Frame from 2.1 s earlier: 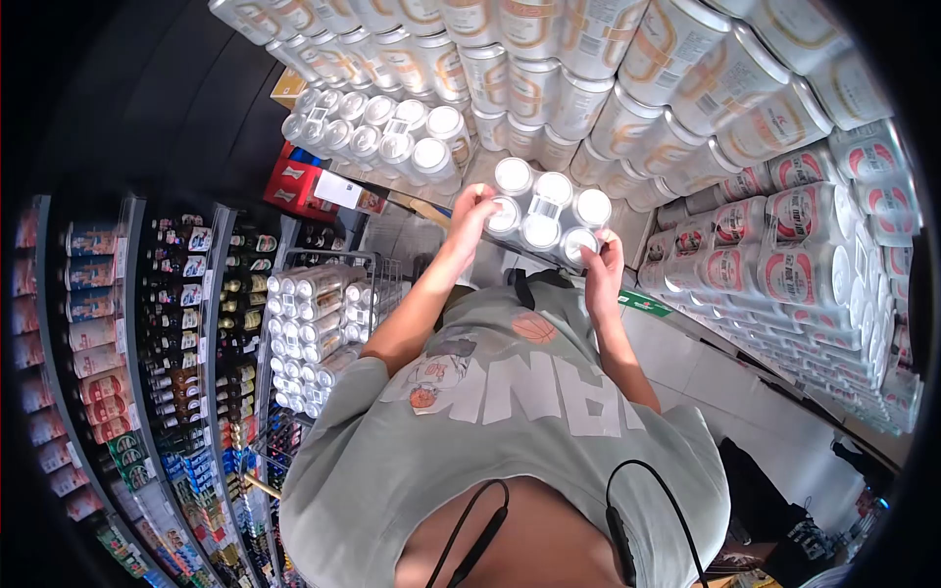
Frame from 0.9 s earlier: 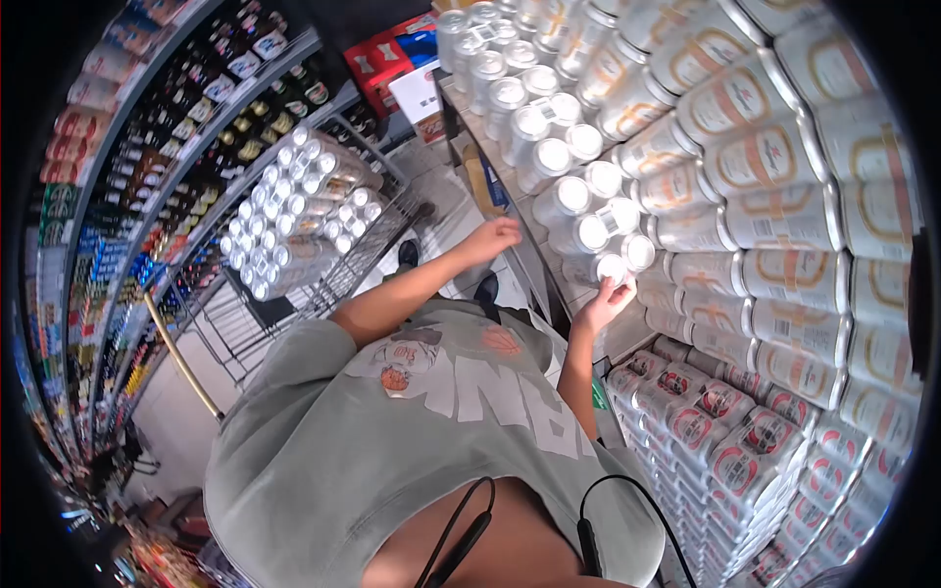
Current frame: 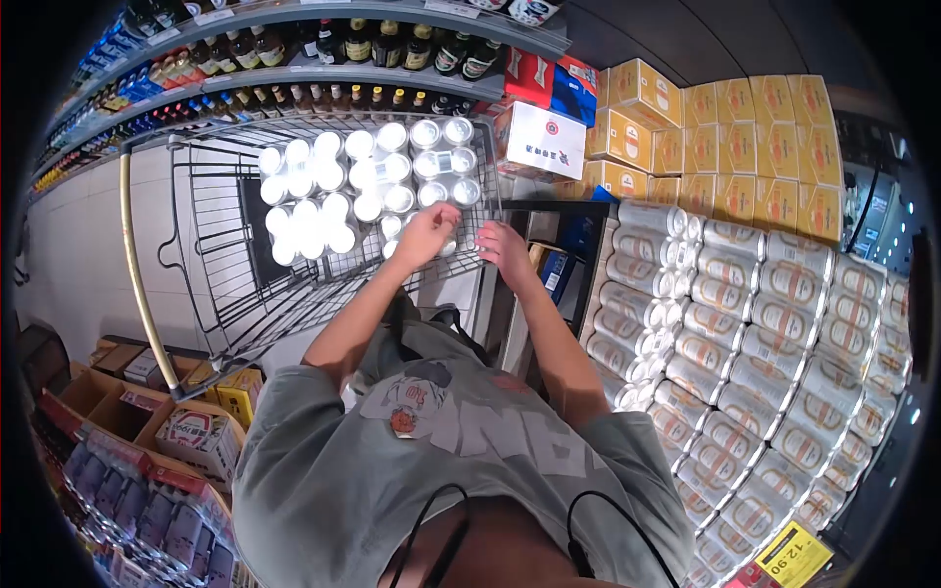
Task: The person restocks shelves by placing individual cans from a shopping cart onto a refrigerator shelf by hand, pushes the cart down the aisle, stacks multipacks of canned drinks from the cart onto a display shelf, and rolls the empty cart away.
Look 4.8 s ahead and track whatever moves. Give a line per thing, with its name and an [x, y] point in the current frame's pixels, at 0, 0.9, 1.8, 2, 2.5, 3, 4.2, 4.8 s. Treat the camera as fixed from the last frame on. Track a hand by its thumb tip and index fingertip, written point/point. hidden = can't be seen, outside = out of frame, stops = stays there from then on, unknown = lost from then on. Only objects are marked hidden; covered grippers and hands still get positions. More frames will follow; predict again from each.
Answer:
shrink-wrapped six-pack of silver cans: [444, 163] [473, 199] [543, 469] [549, 483] [568, 479] [566, 471] [587, 455] [587, 455]
left hand: [448, 224]/[456, 218] [474, 172]/[448, 160] [536, 461]/[540, 449] [543, 474]/[550, 463] [571, 476]/[581, 455] [574, 460]/[562, 450] [566, 434]/[557, 436] [456, 353]/[457, 352]
right hand: [498, 222]/[488, 220] [500, 229]/[502, 242] [549, 490]/[548, 500] [551, 503]/[550, 511] [565, 499]/[564, 502] [554, 504]/[548, 482] [573, 472]/[577, 464] [526, 364]/[530, 368]

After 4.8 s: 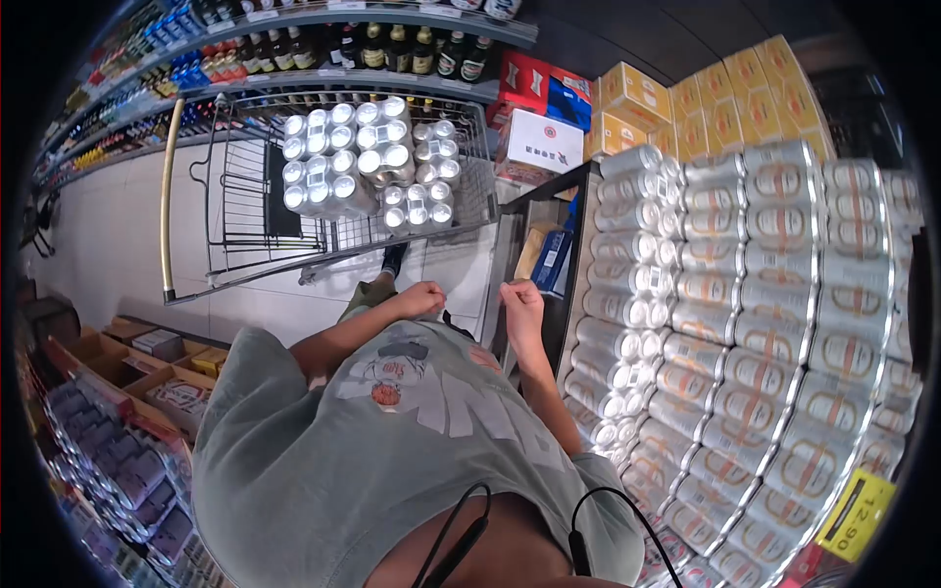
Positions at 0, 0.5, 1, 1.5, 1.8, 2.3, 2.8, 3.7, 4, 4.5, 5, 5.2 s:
shrink-wrapped six-pack of silver cans: [384, 141] [384, 141] [390, 139] [388, 142] [388, 145] [398, 157] [455, 211] [641, 467] [641, 470] [632, 473] [637, 483] [637, 483]
left hand: [440, 295]/[442, 298] [384, 166]/[390, 168] [355, 141]/[369, 139] [401, 166]/[405, 166] [385, 168]/[382, 170] [388, 178]/[382, 182] [420, 175]/[411, 181] [679, 450]/[671, 443] [676, 459]/[669, 455] [674, 462]/[664, 464] [500, 320]/[499, 325] [397, 276]/[401, 280]
right hand: [504, 286]/[508, 291] [397, 125]/[400, 119] [387, 129]/[393, 111] [398, 126]/[404, 101] [370, 109]/[370, 89] [394, 120]/[407, 104] [495, 227]/[507, 222] [615, 567]/[633, 556] [612, 541]/[623, 550] [586, 477]/[595, 478] [544, 395]/[546, 392] [523, 337]/[524, 334]

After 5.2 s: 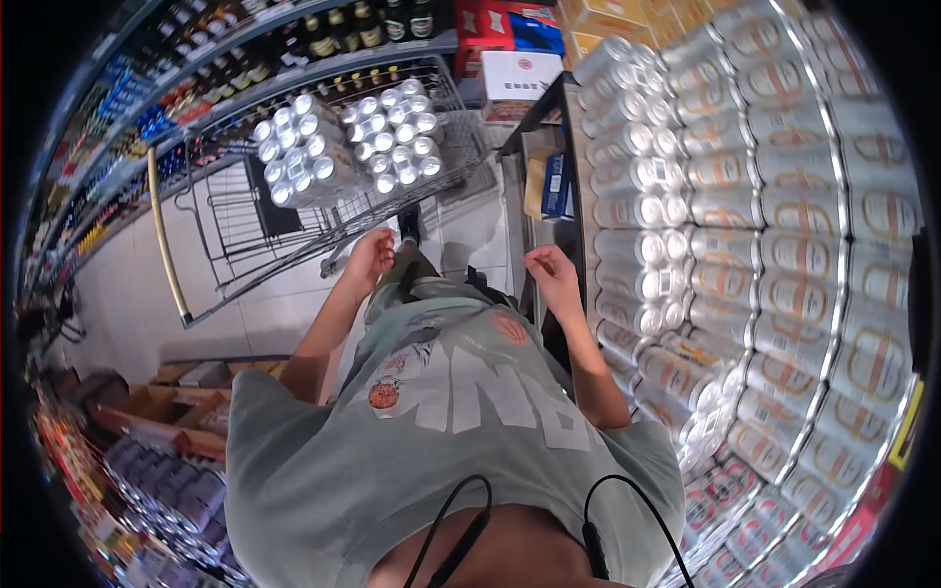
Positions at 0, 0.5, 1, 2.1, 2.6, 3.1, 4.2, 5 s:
shrink-wrapped six-pack of silver cans: [301, 169] [301, 169] [303, 171] [537, 178] [729, 279] [723, 304] [716, 300] [716, 300]
left hand: [386, 232]/[391, 235] [291, 190]/[294, 194] [288, 177]/[279, 191] [467, 121]/[470, 121] [737, 222]/[733, 214] [735, 245]/[726, 240] [305, 191]/[308, 192] [265, 131]/[260, 142]
right hand: [529, 261]/[529, 258] [329, 179]/[330, 173] [317, 156]/[334, 152] [621, 255]/[602, 250] [753, 370]/[746, 352] [748, 384]/[743, 355] [461, 218]/[457, 211] [306, 110]/[325, 111]

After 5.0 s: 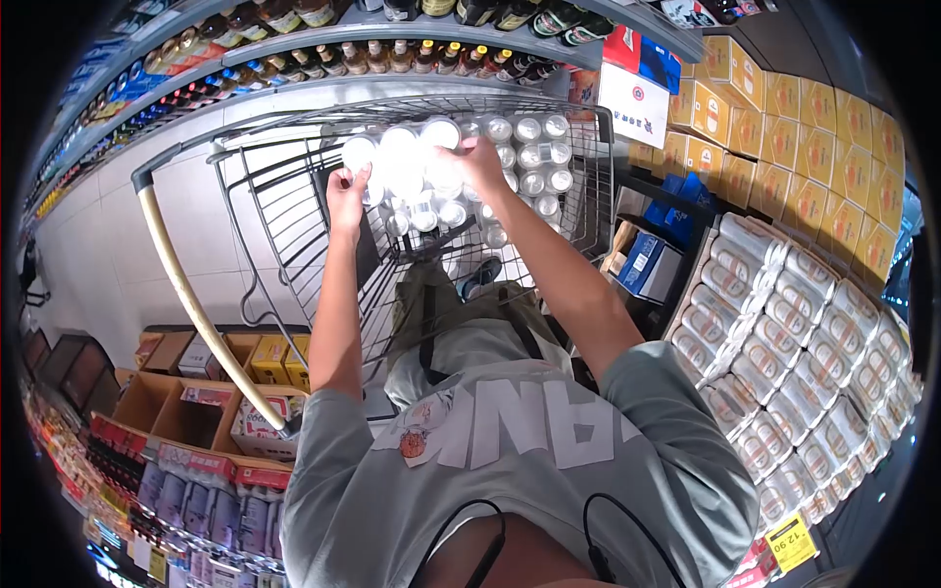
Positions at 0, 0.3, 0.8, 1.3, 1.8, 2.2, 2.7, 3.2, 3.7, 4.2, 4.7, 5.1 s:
shrink-wrapped six-pack of silver cans: [400, 163] [405, 174] [598, 328] [744, 415] [766, 383] [754, 372] [749, 361] [760, 348] stops
left hand: [365, 164]/[353, 178] [366, 173]/[350, 187] [560, 309]/[548, 317] [765, 389]/[761, 392] [794, 352]/[791, 356] [793, 350]/[788, 355] [771, 338]/[771, 341] [634, 316]/[634, 310] [527, 349]/[526, 347] [452, 336]/[449, 321] [410, 328]/[407, 316] [400, 315]/[400, 303]
right hand: [439, 147]/[460, 147] [447, 167]/[471, 174] [646, 362]/[647, 365] [732, 470]/[739, 460] [752, 453]/[760, 435] [755, 452]/[763, 429] [728, 416]/[738, 408] [682, 425]/[685, 423] [609, 438]/[611, 436] [597, 376]/[603, 366] [539, 219]/[555, 209] [529, 210]/[542, 217]

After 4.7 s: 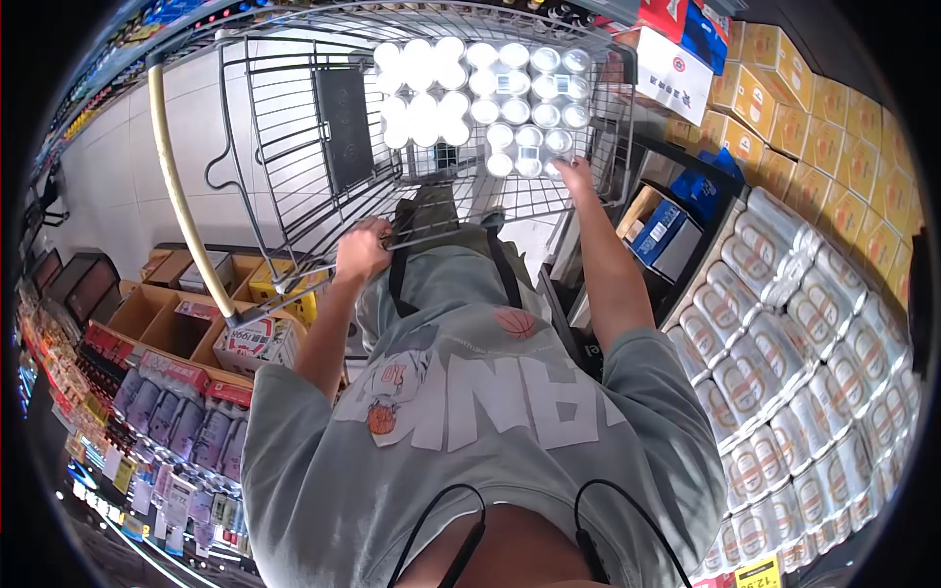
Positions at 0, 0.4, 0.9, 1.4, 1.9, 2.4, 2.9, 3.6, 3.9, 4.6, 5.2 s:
shrink-wrapped six-pack of silver cans: [529, 151] [522, 149] [514, 151] [531, 168] [608, 334] [715, 366] [841, 346] [836, 301] [827, 298] [817, 294] [817, 294]
left hand: [388, 243]/[387, 231] [379, 228]/[381, 215] [371, 223]/[378, 210] [419, 210]/[410, 188] [639, 282]/[666, 301] [744, 306]/[741, 311] [871, 289]/[859, 297] [846, 250]/[844, 253] [837, 240]/[837, 249] [853, 322]/[853, 317] outside
right hand: [549, 160]/[570, 156] [540, 150]/[555, 162] [535, 160]/[534, 161] [573, 187]/[565, 182] [665, 439]/[666, 410] [711, 474]/[724, 457] [801, 464]/[804, 451] [834, 412]/[835, 397] [826, 406]/[829, 378] [721, 415]/[736, 389] [603, 420]/[611, 392]

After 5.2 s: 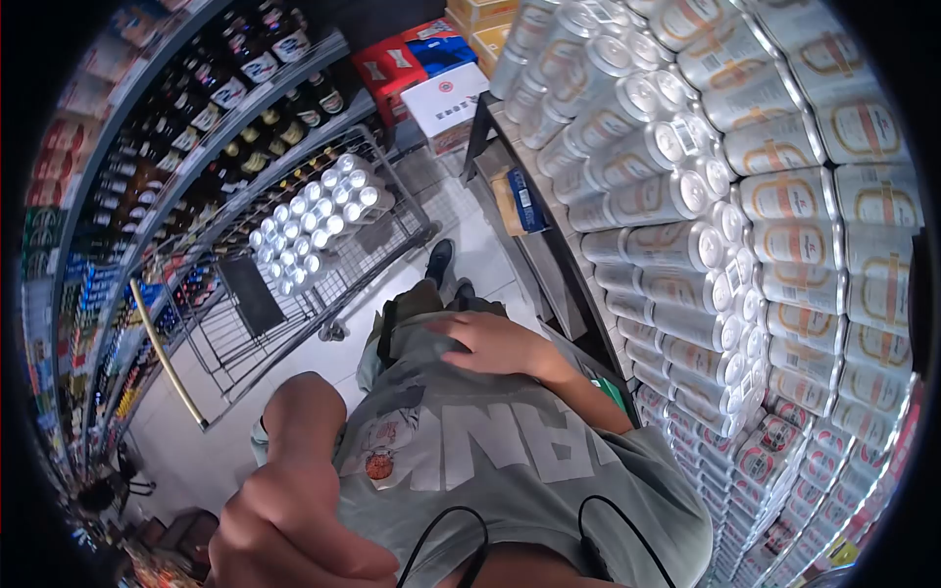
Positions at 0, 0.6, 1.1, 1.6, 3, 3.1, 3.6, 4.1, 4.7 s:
shrink-wrapped six-pack of silver cans: [353, 187] [353, 187] [353, 187] [353, 187] [363, 198] [366, 204] [349, 227] [482, 314] [801, 424]
left hand: outside [166, 586]/[165, 577] [112, 521]/[94, 507] [141, 331]/[131, 309] [210, 336]/[207, 339] [211, 338]/[208, 341] [234, 344]/[221, 342] [405, 308]/[474, 317] [737, 409]/[742, 364]
right hand: [450, 360]/[432, 328] [335, 391]/[325, 368] [269, 358]/[261, 344] [348, 211]/[352, 173] [354, 219]/[356, 174] [357, 217]/[364, 172] [350, 246]/[347, 180] [542, 443]/[406, 371] [787, 497]/[843, 457]

